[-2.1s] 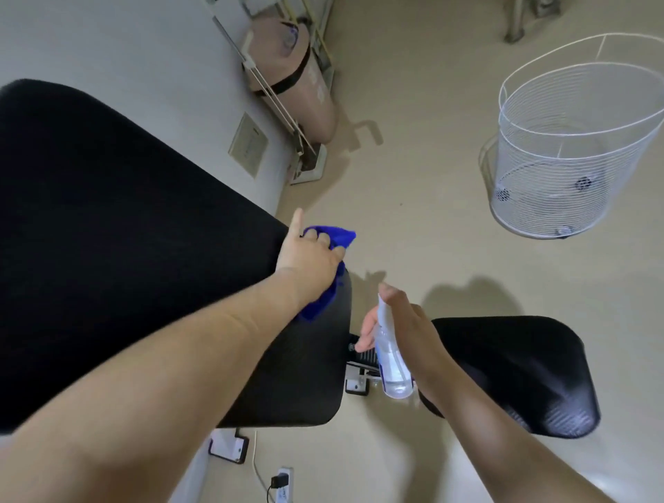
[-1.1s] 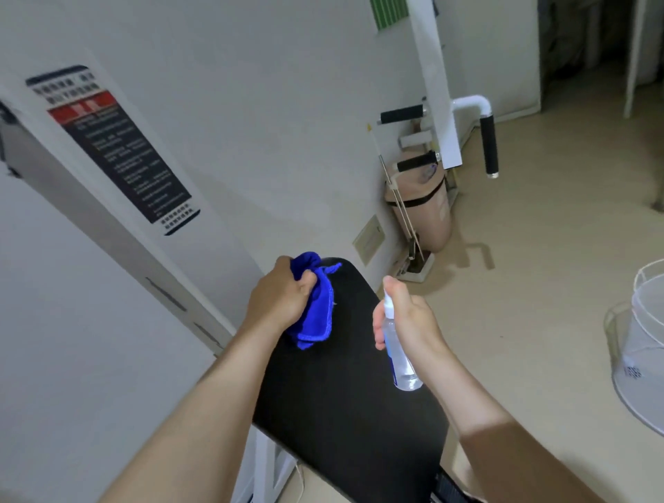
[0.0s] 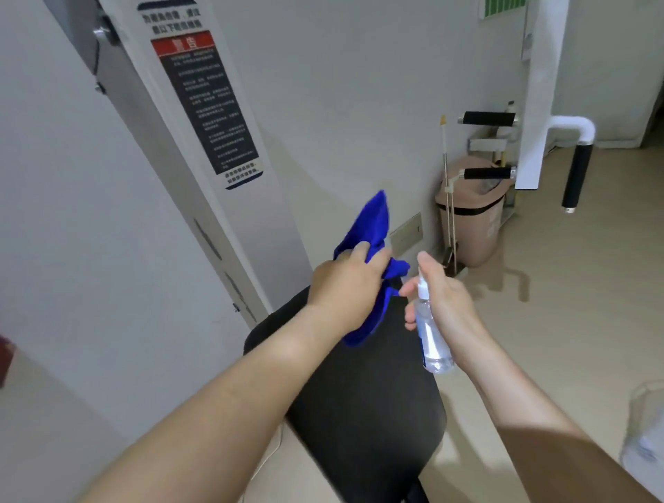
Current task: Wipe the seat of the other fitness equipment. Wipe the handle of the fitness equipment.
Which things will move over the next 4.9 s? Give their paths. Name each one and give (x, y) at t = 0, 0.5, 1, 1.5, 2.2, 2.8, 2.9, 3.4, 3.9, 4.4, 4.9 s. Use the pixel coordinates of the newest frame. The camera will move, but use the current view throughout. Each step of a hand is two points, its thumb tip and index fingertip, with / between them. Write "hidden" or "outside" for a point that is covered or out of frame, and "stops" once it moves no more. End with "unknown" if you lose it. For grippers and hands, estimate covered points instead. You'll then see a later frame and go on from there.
blue cleaning cloth: (371, 264) (272, 362) (221, 379) (264, 398) (280, 435) (283, 355) (282, 363) (315, 447) outside hidden hidden
small clear spray bottle: (432, 330) (326, 355) (291, 427) (349, 344) (328, 433) (354, 359) (353, 362) (359, 434) outside outside hidden
left hand: (377, 273)/(384, 249) (274, 344)/(265, 309) (195, 354)/(209, 333) (228, 361)/(221, 345) (255, 437)/(226, 399) (261, 349)/(238, 331) (254, 364)/(233, 343) (308, 457)/(283, 424) outside/(272, 496) outside unknown
right hand: (419, 254)/(404, 295) (268, 339)/(269, 334) (249, 400)/(255, 365) (300, 306)/(312, 309) (299, 439)/(320, 447) (308, 341)/(326, 339) (305, 348)/(327, 348) (300, 401)/(327, 418) (239, 417)/(224, 473) outside unknown

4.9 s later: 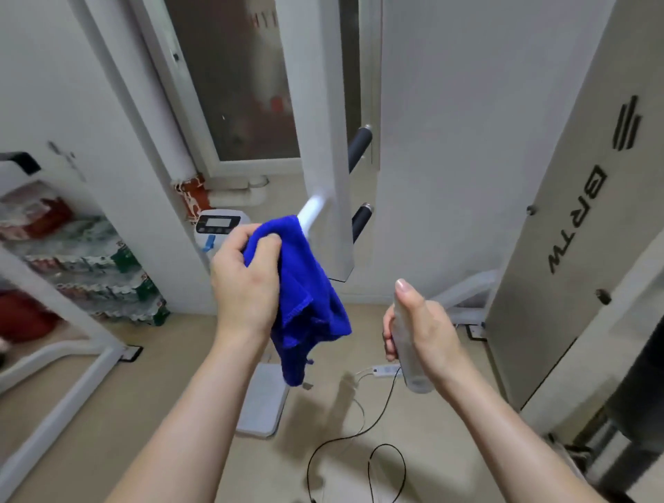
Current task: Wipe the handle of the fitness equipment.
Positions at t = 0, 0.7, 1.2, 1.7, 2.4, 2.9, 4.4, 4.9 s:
blue cleaning cloth: (298, 296) (276, 304) (310, 294) (341, 320) (288, 303) (315, 322) (303, 348) (289, 268)
small clear spray bottle: (410, 347) (298, 363) (300, 357) (338, 360) (320, 295) (337, 342) (349, 333) (310, 295)
left hand: (270, 238)/(282, 238) (260, 309)/(284, 267) (327, 297)/(324, 273) (355, 319)/(347, 315) (304, 290)/(336, 265) (306, 292)/(349, 307) (326, 303)/(326, 323) (294, 235)/(303, 263)
right hand: (395, 283)/(389, 339) (300, 305)/(290, 341) (321, 294)/(295, 337) (359, 301)/(332, 343) (287, 273)/(304, 244) (328, 306)/(340, 296) (322, 306)/(334, 273) (292, 271)/(304, 286)

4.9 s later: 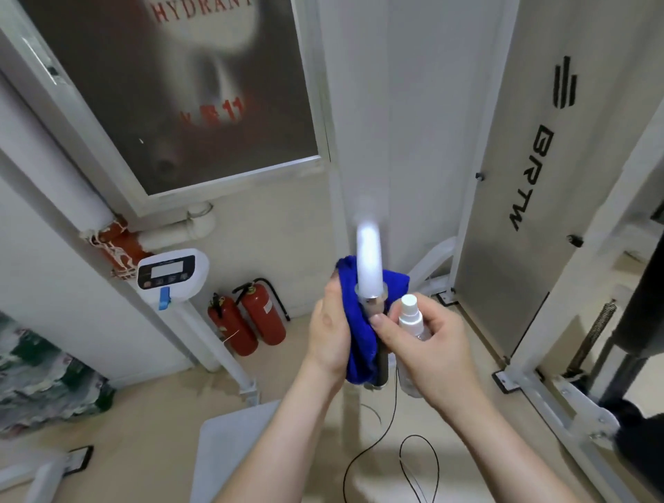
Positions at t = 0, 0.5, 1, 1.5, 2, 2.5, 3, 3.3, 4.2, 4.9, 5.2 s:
blue cleaning cloth: (360, 316) (336, 360) (285, 344) (295, 296) (287, 279) (315, 213) (350, 249) (347, 248) (404, 242) hidden hidden
small clear spray bottle: (411, 344) (360, 345) (272, 297) (293, 242) (306, 261) (319, 273) (316, 264) (321, 260) (356, 275) (335, 281) (327, 265)
left hand: (344, 271)/(371, 304) (369, 323)/(377, 352) (318, 277)/(315, 297) (311, 243)/(337, 266) (309, 261)/(328, 267) (316, 192)/(328, 194) (378, 240)/(372, 243) (389, 220)/(373, 229) (406, 257)/(393, 267) unknown
right hand: (372, 319)/(397, 335) (343, 313)/(349, 333) (289, 233)/(278, 269) (318, 198)/(308, 227) (338, 224)/(312, 242) (352, 236)/(328, 260) (341, 232)/(325, 256) (339, 232)/(332, 259) (384, 227)/(358, 256) (352, 247)/(343, 275) (338, 245)/(326, 268)

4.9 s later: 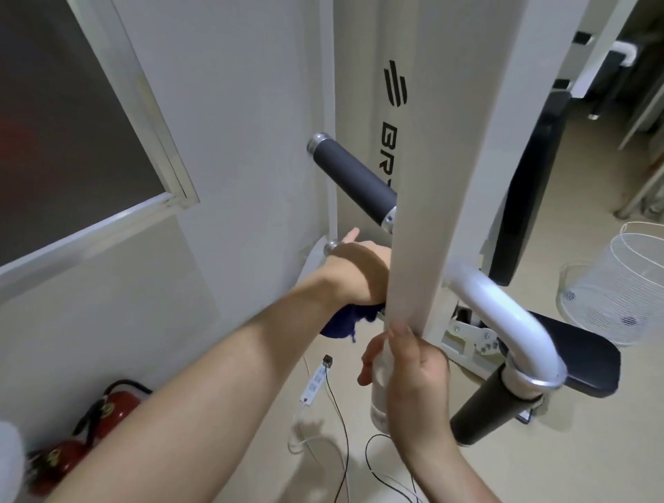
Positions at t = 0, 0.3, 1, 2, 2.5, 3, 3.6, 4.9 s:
blue cleaning cloth: hidden hidden (326, 291) (328, 170) (327, 200) (295, 185) (325, 228) (334, 176)
small clear spray bottle: (381, 386) (359, 369) hidden (318, 260) (291, 298) (333, 298) (335, 274) (360, 295)
right hand: (395, 329)/(366, 364) (371, 333)/(346, 369) (332, 216)/(325, 274) (352, 200)/(318, 245) (281, 204)/(275, 275) (347, 193)/(325, 266) (358, 191)/(330, 258) (392, 199)/(354, 269)

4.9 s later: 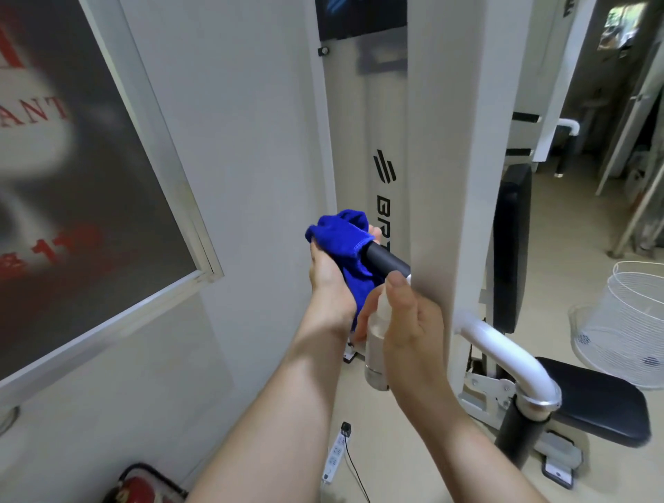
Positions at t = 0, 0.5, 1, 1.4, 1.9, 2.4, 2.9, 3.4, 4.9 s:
blue cleaning cloth: (345, 252) (354, 284) (366, 327) (399, 357) (539, 416) (531, 471) (526, 485) outside outside
small clear spray bottle: (378, 342) (384, 377) (637, 389) (561, 370) (601, 411) (587, 434) (543, 450) outside outside
right hand: (393, 275)/(370, 324) (380, 308)/(368, 362) (613, 238)/(567, 357) (510, 270)/(497, 317) (541, 356)/(523, 367) (552, 423)/(555, 418) (519, 453)/(519, 451) outside outside

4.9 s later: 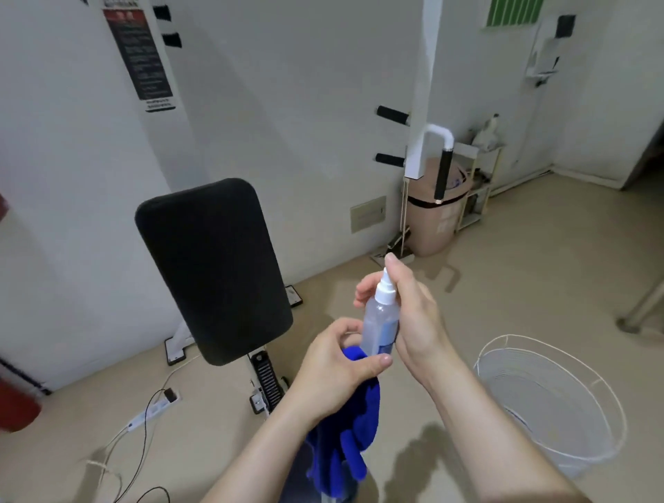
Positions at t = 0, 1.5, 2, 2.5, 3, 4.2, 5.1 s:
blue cleaning cloth: (345, 427) (433, 190) (451, 181) (448, 156) (448, 171) (442, 189) (435, 157)
small clear spray bottle: (381, 319) (462, 186) (473, 187) (458, 169) (462, 180) (456, 195) hidden
left hand: (391, 356)/(377, 331) (421, 176)/(423, 167) (431, 179)/(428, 158) (440, 151)/(448, 152) (441, 163)/(447, 167) (434, 182)/(441, 183) (422, 146)/(430, 147)
right hand: (383, 259)/(362, 300) (453, 163)/(454, 182) (462, 182)/(467, 184) (455, 157)/(455, 158) (459, 167)/(459, 168) (447, 181)/(445, 184) (438, 154)/(445, 174)

